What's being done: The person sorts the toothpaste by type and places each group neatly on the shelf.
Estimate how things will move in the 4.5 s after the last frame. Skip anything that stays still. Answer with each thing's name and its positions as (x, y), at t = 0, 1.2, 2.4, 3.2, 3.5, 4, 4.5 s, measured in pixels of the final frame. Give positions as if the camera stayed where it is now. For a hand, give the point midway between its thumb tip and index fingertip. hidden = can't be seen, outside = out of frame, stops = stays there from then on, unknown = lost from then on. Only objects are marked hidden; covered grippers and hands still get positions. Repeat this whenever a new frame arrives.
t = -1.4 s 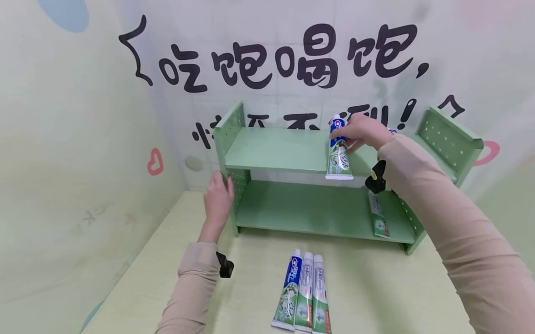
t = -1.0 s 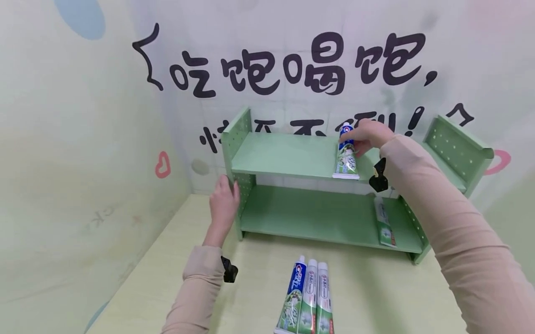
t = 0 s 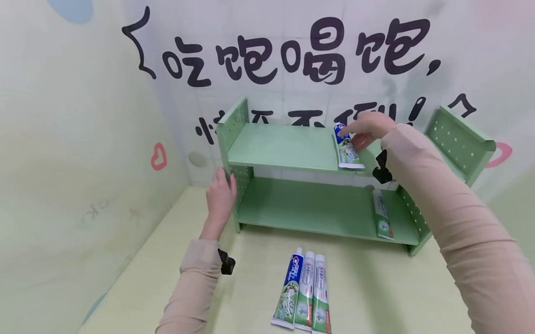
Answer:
right hand: (335, 135) (347, 151) (338, 212) (329, 244) (327, 253) (324, 266) (320, 273)

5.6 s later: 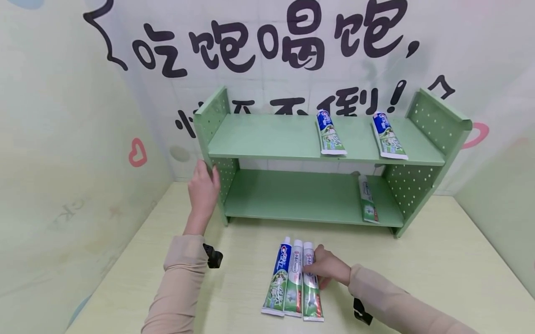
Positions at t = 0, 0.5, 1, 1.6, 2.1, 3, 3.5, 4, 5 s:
white and green toothpaste tube: (311, 283) (312, 282) (313, 283) (319, 281) (323, 273) (325, 247) (326, 235) (325, 223) (322, 204)
right hand: (298, 264) (301, 259) (301, 260) (305, 263) (309, 255) (312, 231) (314, 219) (314, 207) (310, 192)

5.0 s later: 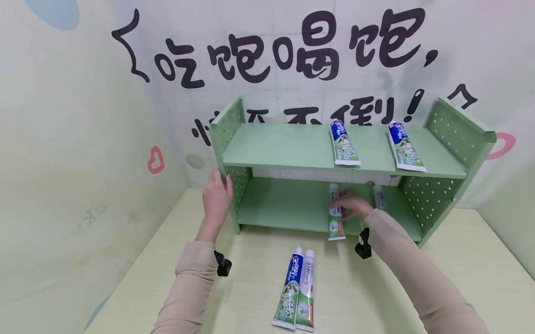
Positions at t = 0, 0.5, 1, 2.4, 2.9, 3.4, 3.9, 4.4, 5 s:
right hand: (323, 201) (324, 199) (322, 198) (327, 203) (324, 207) (320, 215) (309, 234) (304, 247) (299, 258)

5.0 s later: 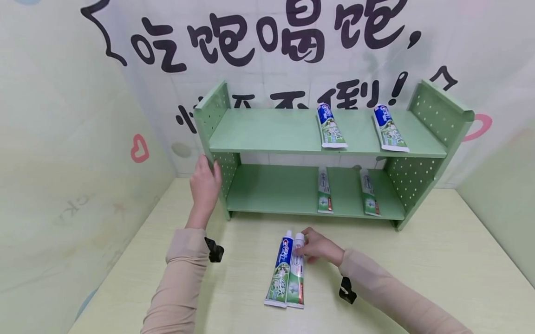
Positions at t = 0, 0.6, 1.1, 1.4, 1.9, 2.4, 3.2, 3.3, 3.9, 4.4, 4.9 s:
white and green toothpaste tube: (297, 271) (297, 270) (297, 270) (299, 270) (300, 267) (299, 261) (295, 247) (294, 244) (290, 230) (285, 218) (282, 207)
right hand: (289, 244) (286, 247) (287, 245) (288, 245) (289, 242) (285, 241) (280, 226) (280, 224) (277, 210) (275, 202) (272, 193)

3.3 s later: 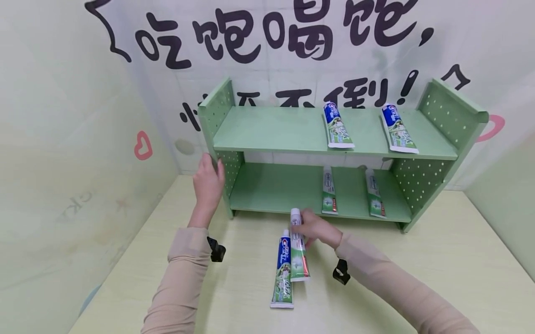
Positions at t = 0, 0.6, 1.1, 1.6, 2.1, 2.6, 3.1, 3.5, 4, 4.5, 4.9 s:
white and green toothpaste tube: (298, 245) (294, 231) (290, 219) (287, 207) (282, 198) (278, 192) (278, 192) (277, 191) stops
right hand: (284, 224) (281, 210) (279, 202) (276, 192) (271, 185) (268, 179) (269, 180) (270, 178) (283, 175) (284, 196) (285, 220)

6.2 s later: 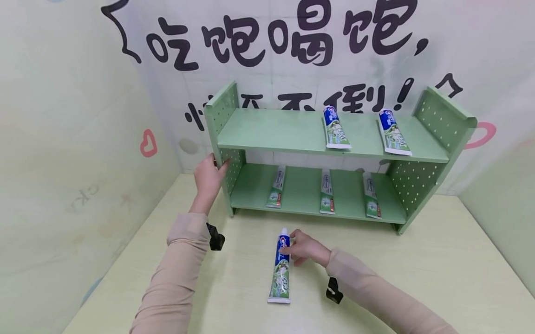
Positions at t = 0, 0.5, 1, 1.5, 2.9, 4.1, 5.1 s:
blue and green Crest toothpaste tube: (281, 266) (280, 266) (279, 265) (282, 260) (290, 214) (285, 186) (278, 135)
right hand: (276, 244) (272, 247) (270, 244) (270, 243) (277, 195) (272, 163) (269, 125)

